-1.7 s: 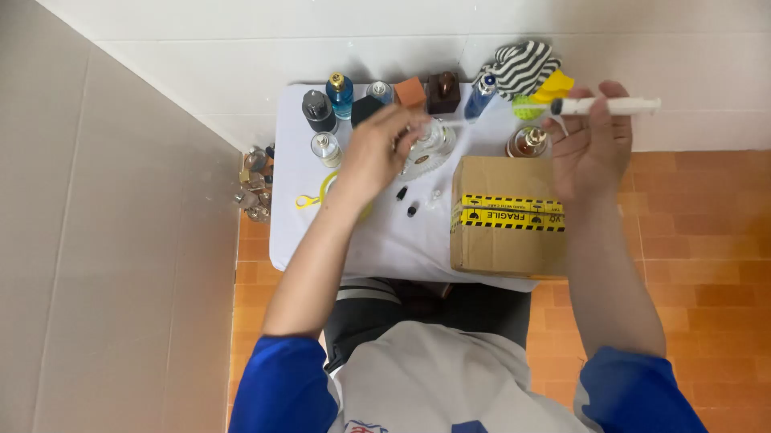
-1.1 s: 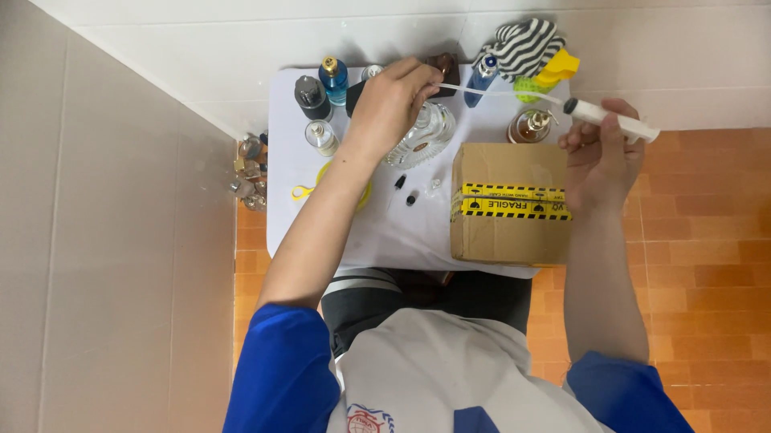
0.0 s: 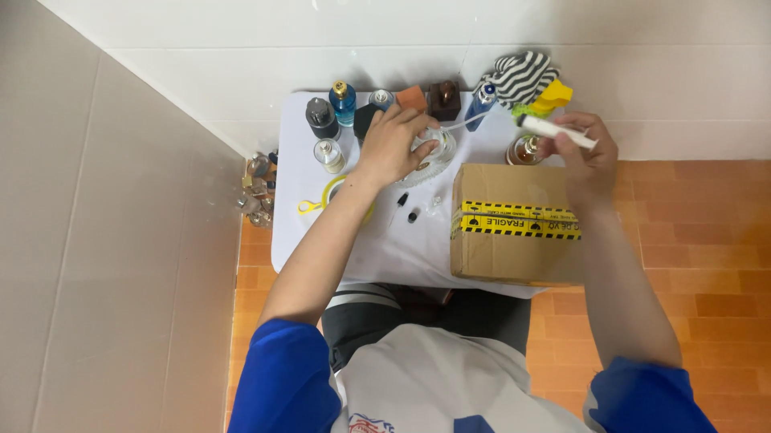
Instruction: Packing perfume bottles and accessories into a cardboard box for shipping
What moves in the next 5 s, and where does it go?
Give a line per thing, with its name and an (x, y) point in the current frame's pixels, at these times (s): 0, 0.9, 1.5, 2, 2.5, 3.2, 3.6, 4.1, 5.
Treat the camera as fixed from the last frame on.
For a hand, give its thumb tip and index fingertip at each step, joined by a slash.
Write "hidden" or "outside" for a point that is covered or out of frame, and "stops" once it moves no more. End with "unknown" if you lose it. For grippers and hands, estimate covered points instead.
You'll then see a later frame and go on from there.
plastic syringe with thin tube: (555, 131) (465, 134) (468, 141) (468, 140) (465, 142) (464, 142) (463, 145) (463, 148) (470, 149)
left hand: (434, 144)/(438, 129) (434, 147)/(439, 125) (449, 147)/(448, 138) (449, 142)/(447, 131) (445, 148)/(447, 135) (447, 146)/(450, 134) (445, 148)/(447, 136) (441, 152)/(443, 141) (445, 156)/(449, 120)
right hand: (561, 133)/(557, 120) (465, 143)/(462, 125) (476, 146)/(471, 129) (487, 151)/(492, 137) (491, 150)/(492, 138) (491, 152)/(491, 139) (493, 153)/(491, 142) (495, 156)/(489, 144) (499, 156)/(492, 145)

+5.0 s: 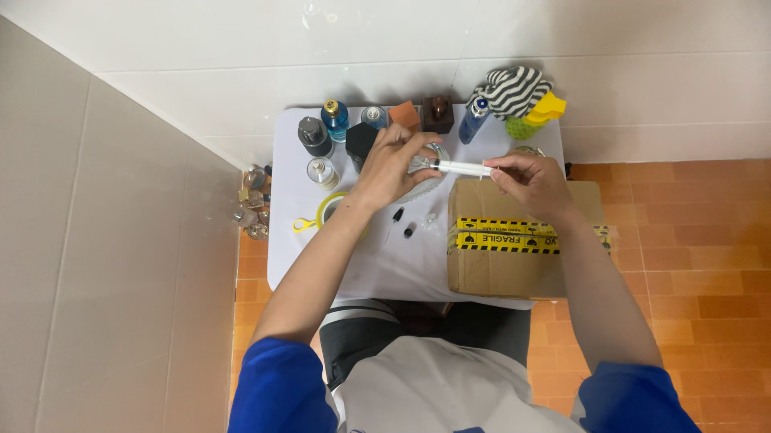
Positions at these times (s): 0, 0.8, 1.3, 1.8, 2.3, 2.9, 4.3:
plastic syringe with thin tube: (464, 168) (474, 155) (496, 160) (530, 162) (554, 167) (573, 180) (563, 185)
left hand: (439, 176)/(442, 140) (449, 162)/(446, 128) (452, 169)/(452, 130) (427, 158)/(425, 149) (415, 147)/(413, 145) (413, 137)/(418, 137) (414, 177)/(407, 168)
right hand: (494, 174)/(487, 164) (482, 176)/(477, 140) (469, 165)/(459, 143) (501, 161)/(490, 131) (531, 162)/(521, 131) (552, 171)/(540, 144) (527, 174)/(527, 155)

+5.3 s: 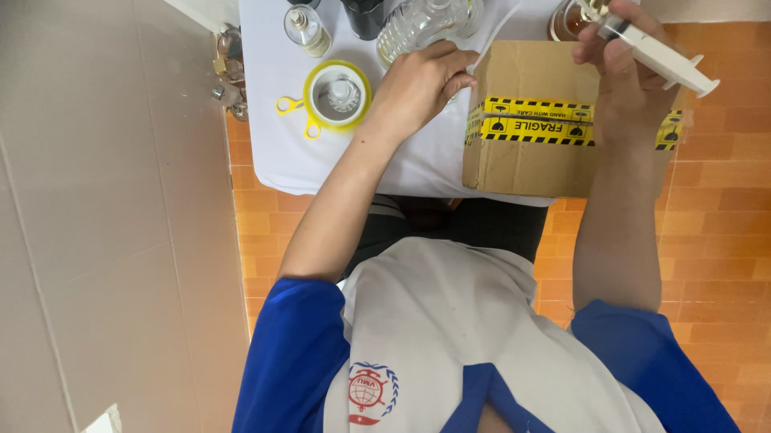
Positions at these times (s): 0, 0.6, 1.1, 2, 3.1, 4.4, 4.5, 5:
plastic syringe with thin tube: (659, 57) (680, 48) (714, 62) (721, 63) (674, 78) (764, 50) outside outside
small clear glass vial: (452, 102) (453, 97) (455, 92) (434, 87) (426, 103) (435, 106) (438, 109) (438, 92)
left hand: (472, 78)/(474, 62) (473, 103)/(471, 75) (457, 88)/(463, 50) (427, 48)/(449, 26) (418, 57)/(440, 29) (437, 59)/(454, 48) (443, 64)/(463, 52) (443, 49)/(472, 32)
right hand: (615, 42)/(614, 10) (647, 29)/(637, 8) (691, 51)/(677, 21) outside/(698, 78) (736, 80)/(659, 92) outside/(750, 67) outside outside

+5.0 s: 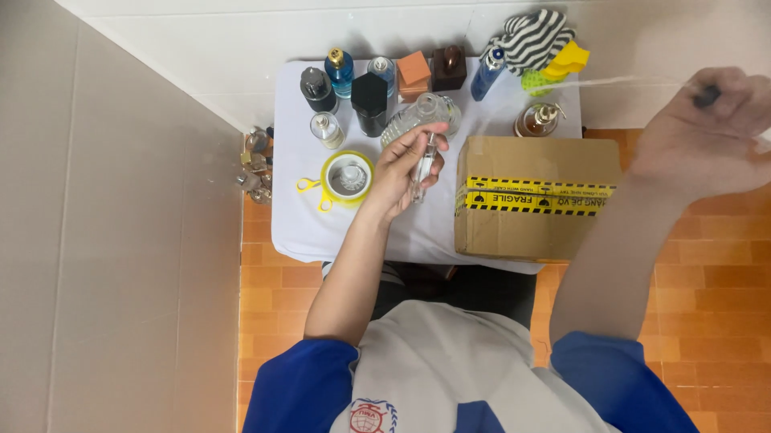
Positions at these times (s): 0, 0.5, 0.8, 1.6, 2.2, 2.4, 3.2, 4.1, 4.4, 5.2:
plastic syringe with thin tube: (737, 114) (703, 77) (654, 47) (465, 107) (457, 139) (457, 133) (463, 122) stops
small clear glass vial: (423, 167) (422, 156) (419, 164) (422, 157) (423, 165) (426, 171) (458, 181) (490, 162) (486, 164) (472, 171)
black spray pump top: hidden hidden hidden hidden hidden hidden hidden (394, 170) (394, 170) (414, 167)
left hand: (426, 139)/(446, 128) (423, 127)/(443, 109) (429, 137)/(441, 109) (430, 156)/(433, 125) (437, 169)/(443, 148) (443, 172)/(446, 153) (454, 185)/(456, 155) (402, 205)/(410, 184) (395, 199)/(406, 182) (399, 181)/(403, 177)
right hand: outside/(748, 134) (766, 103)/(729, 91) (719, 55)/(652, 56) (453, 115)/(466, 105) (460, 133)/(467, 128) (464, 129)/(464, 119) (446, 186)/(448, 185) (479, 164)/(472, 156) (473, 169)/(466, 161) (461, 176)/(454, 168)

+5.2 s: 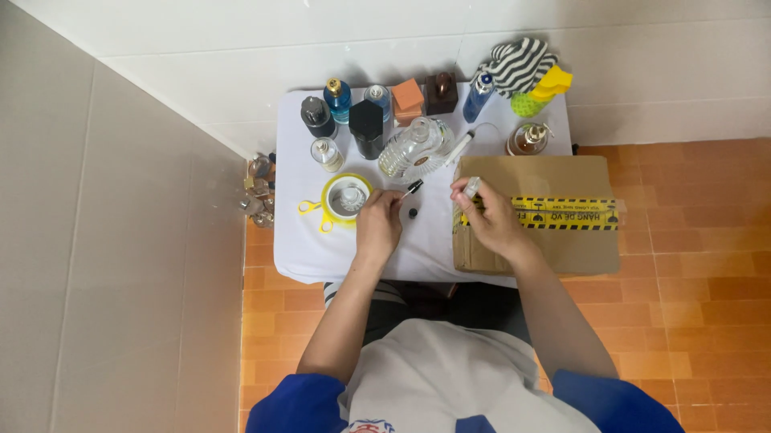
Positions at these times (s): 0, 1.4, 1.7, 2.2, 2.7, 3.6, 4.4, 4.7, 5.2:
small clear glass vial: (470, 190) (454, 165) (460, 176) (448, 196) (447, 202) (444, 211) (449, 209) stops
black spray pump top: (413, 188) (445, 119) (461, 146) (455, 181) (453, 189) (449, 196) stops
left hand: (399, 201)/(403, 198) (450, 134)/(452, 128) (463, 159)/(462, 152) (465, 199)/(471, 177) (463, 203)/(457, 181) (449, 198)/(459, 192) (463, 206)/(462, 180) (459, 201)/(464, 181) (450, 201)/(467, 187)
right hand: (459, 195)/(452, 188) (445, 175)/(440, 168) (454, 181)/(448, 177) (444, 202)/(450, 214) (448, 201)/(453, 221) (442, 217)/(446, 222) (446, 202)/(445, 220) (447, 212)/(442, 218) (444, 218)/(443, 221)

